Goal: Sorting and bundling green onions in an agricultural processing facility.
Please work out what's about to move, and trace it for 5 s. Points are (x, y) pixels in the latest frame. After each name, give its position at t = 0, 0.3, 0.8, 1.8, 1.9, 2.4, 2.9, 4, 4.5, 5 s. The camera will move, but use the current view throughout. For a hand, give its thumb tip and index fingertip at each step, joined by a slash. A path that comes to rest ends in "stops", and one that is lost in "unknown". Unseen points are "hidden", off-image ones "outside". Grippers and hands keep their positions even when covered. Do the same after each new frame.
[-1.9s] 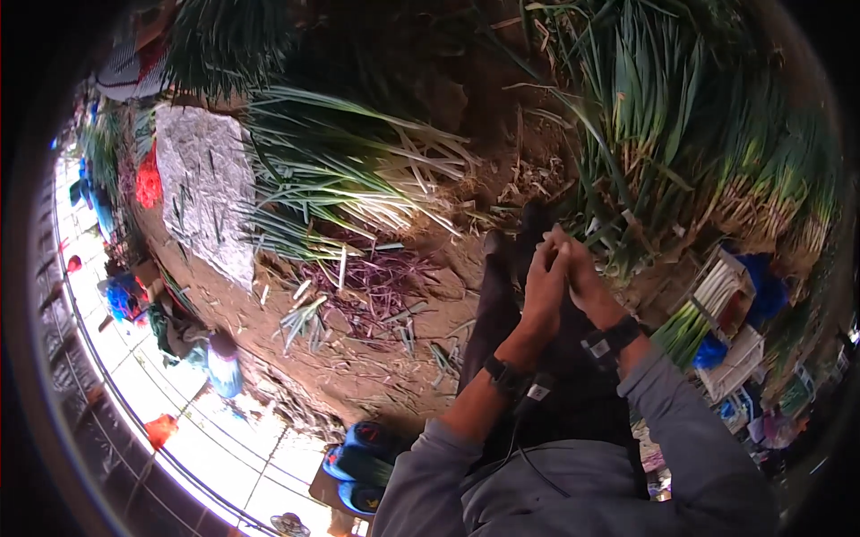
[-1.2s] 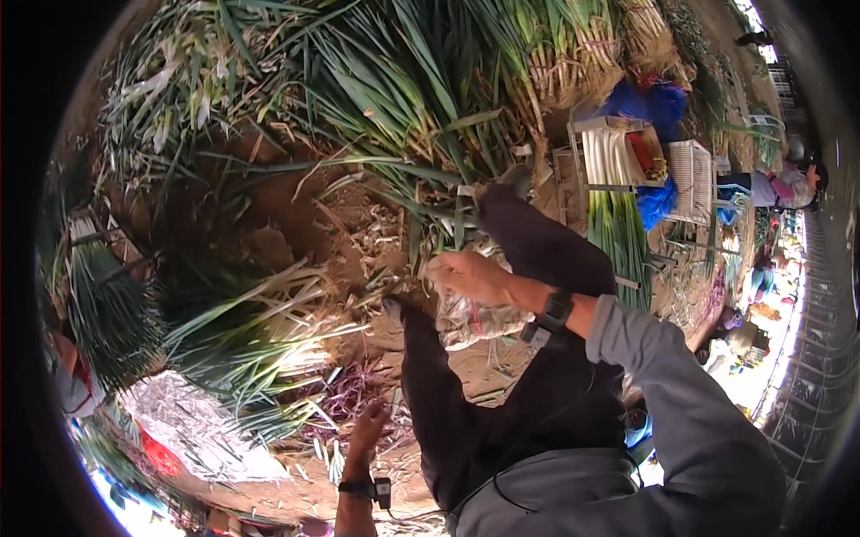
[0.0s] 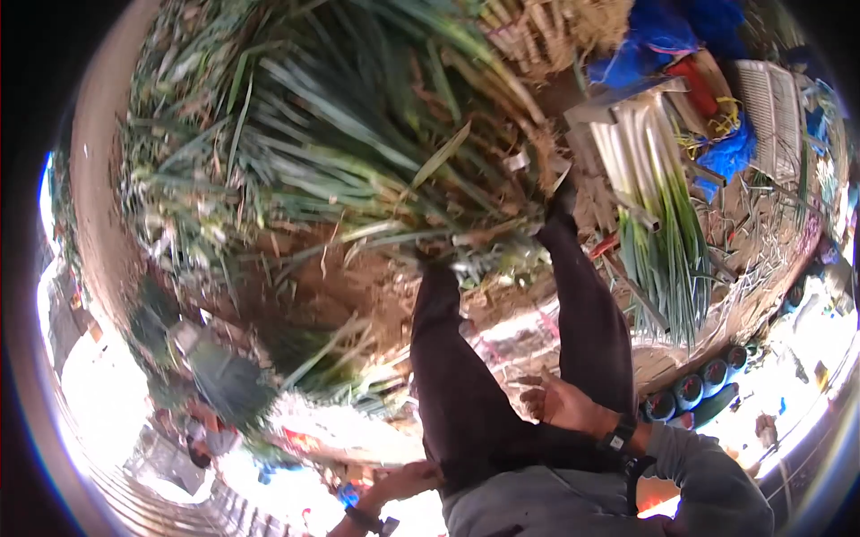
green onion with long white stalk: hidden hidden hidden (385, 250) (366, 260) (310, 245) (332, 266) (345, 287) (332, 287) (349, 259)
left hand: (441, 482)/(442, 481) (468, 506)/(477, 501) (403, 232)/(414, 230) (348, 280)/(344, 247) (327, 274)/(325, 253) (311, 248)/(298, 240) (306, 284)/(287, 268) (314, 303)/(305, 279) (310, 292)/(298, 285) (318, 280)/(308, 253)
right hand: (547, 369)/(520, 382) (491, 378)/(485, 393) (469, 171)/(473, 162) (409, 248)/(403, 230) (398, 260)/(387, 249) (421, 239)/(409, 211) (423, 236)/(408, 218) (400, 272)/(399, 270) (427, 254)/(423, 240) (369, 261)/(364, 246)

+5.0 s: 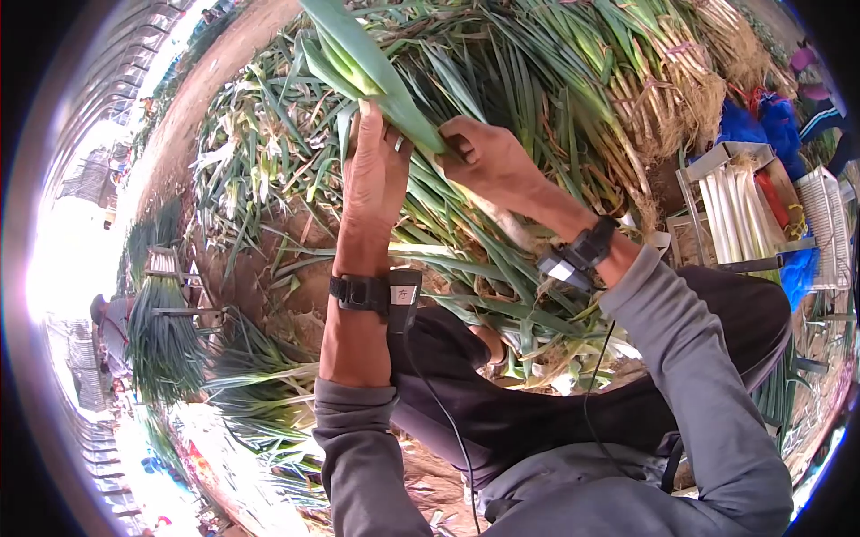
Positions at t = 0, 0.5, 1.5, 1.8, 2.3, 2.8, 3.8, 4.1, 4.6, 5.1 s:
green onion with long white stalk: (423, 137) (377, 159) (431, 168) (363, 177) (387, 171) (370, 164) (354, 167) (353, 167) (350, 175) (352, 179)
left hand: (375, 108)/(384, 94) (326, 128)/(329, 123) (385, 115)/(397, 113) (293, 129)/(316, 121) (330, 124)/(338, 114) (336, 126)/(328, 115) (285, 132)/(301, 124) (287, 131)/(297, 127) (275, 145)/(305, 123) (268, 142)/(321, 115)
right hand: (443, 165)/(447, 148) (509, 215)/(504, 202) (471, 154)/(461, 153) (549, 210)/(538, 219) (444, 224)/(442, 204) (448, 244)/(451, 237) (503, 235)/(501, 234) (466, 228)/(464, 225) (470, 223)/(477, 225) (463, 232)/(476, 253)

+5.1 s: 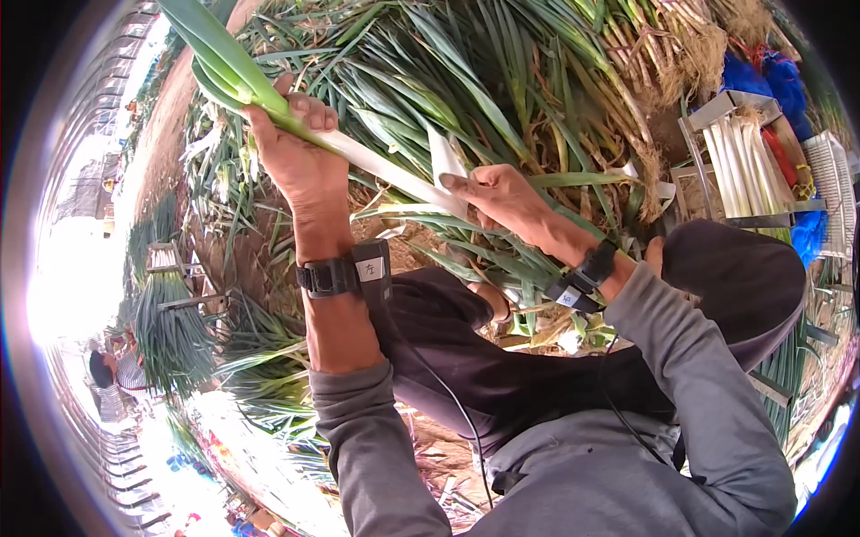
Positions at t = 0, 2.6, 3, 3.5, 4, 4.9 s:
green onion with long white stalk: (329, 138) (504, 72) hidden (802, 247) (787, 236) hidden
left hand: (238, 113)/(291, 78) (431, 83)/(445, 74) (531, 88)/(541, 91) (580, 103)/(580, 107) (597, 130)/(596, 136) (474, 75)/(491, 70)
right hand: (455, 184)/(470, 205) (504, 73)/(488, 74) unknown

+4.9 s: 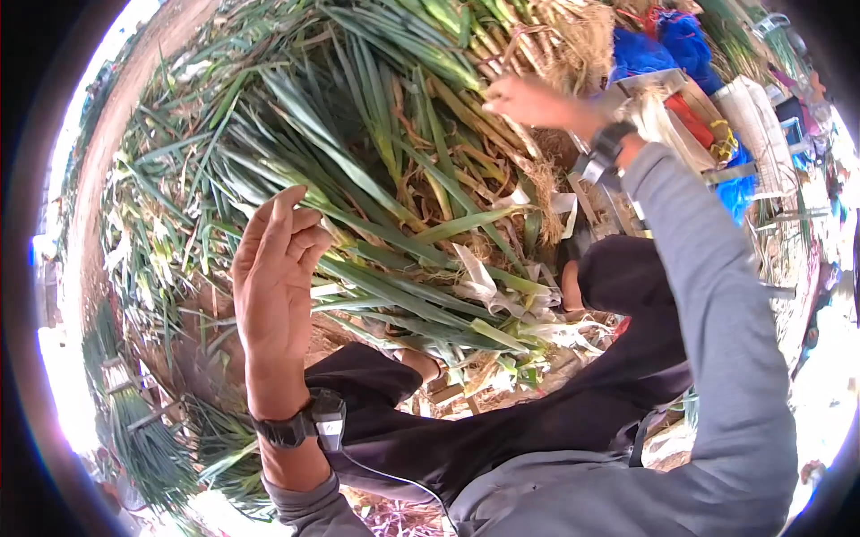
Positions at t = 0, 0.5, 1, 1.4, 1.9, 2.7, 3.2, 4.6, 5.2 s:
thick leafy green onion: (383, 199) (383, 199) (381, 210) (243, 304) (167, 352) (136, 357) (170, 335) (153, 346) (175, 312)
left hand: (276, 215)/(298, 190) (270, 240)/(290, 223) (274, 235)/(297, 215) (257, 216)/(271, 210) (253, 190)/(274, 179) (205, 219)/(201, 213) (240, 209)/(252, 180) (169, 256)/(162, 247) (142, 270)/(163, 232)
right hand: (487, 107)/(492, 105) (435, 205)/(453, 201) (413, 236)/(419, 225) (355, 242)/(371, 238) (326, 245)/(322, 219) (468, 260)/(465, 241) (322, 214)/(312, 177) (421, 270)/(416, 249) (305, 317)/(289, 274)

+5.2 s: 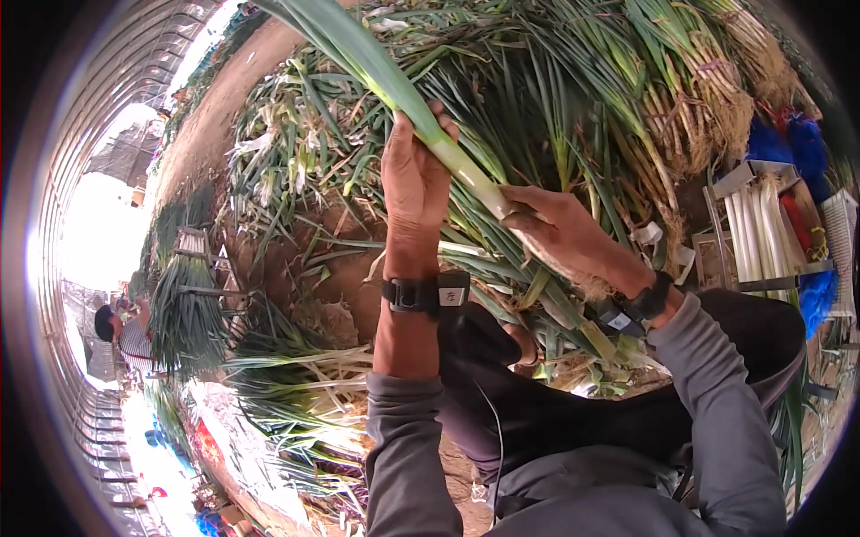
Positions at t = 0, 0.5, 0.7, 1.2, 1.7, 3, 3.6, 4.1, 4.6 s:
thick leafy green onion: (441, 144) (419, 157) (393, 140) (491, 128) (485, 134) (480, 150) (413, 163) (406, 168) (375, 145)
left hand: (393, 112)/(422, 101) (373, 117)/(406, 109) (373, 118)/(391, 115) (490, 117)/(498, 112) (487, 118)/(495, 111) (455, 110)/(468, 103) (370, 112)/(372, 100) (356, 126)/(355, 117) (322, 147)/(348, 124)
right hand: (510, 221)/(505, 188) (554, 268)/(555, 261) (614, 331)/(613, 322) (528, 171)/(521, 155) (534, 191)/(533, 183) (521, 206)/(529, 195) (569, 300)/(571, 293) (602, 303)/(600, 292) (568, 254)/(562, 258)

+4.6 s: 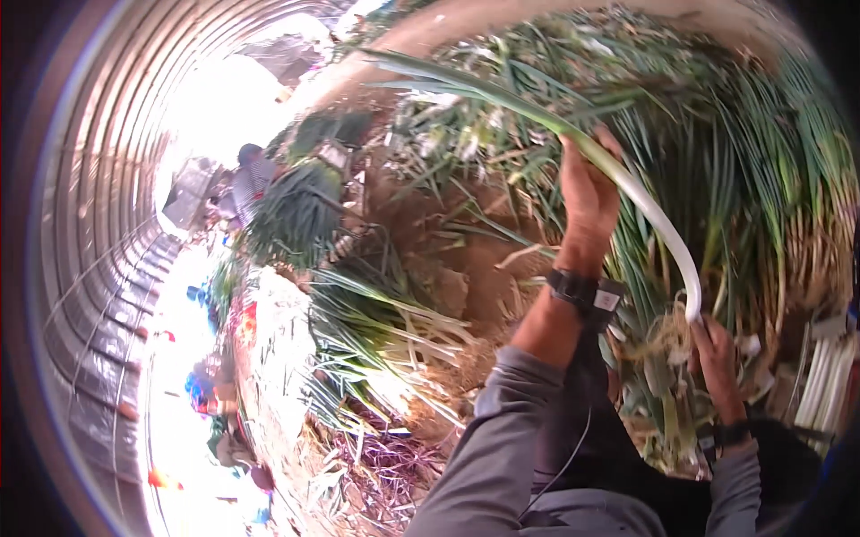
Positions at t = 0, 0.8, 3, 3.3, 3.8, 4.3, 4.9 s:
thick leafy green onion: (595, 153) (562, 170) (637, 163) (614, 169) (587, 163) (582, 164) (576, 178)
left hand: (556, 131)/(582, 124) (554, 154)/(537, 139) (652, 151)/(634, 134) (614, 142)/(589, 123) (566, 118)/(534, 108) (560, 128)/(547, 118) (532, 147)/(536, 151)
right hand: (698, 323)/(690, 325) (716, 406)/(715, 401) (671, 285)/(678, 280) (675, 329)/(681, 326) (678, 399)/(683, 386) (669, 306)/(670, 295) (690, 308)/(689, 297)

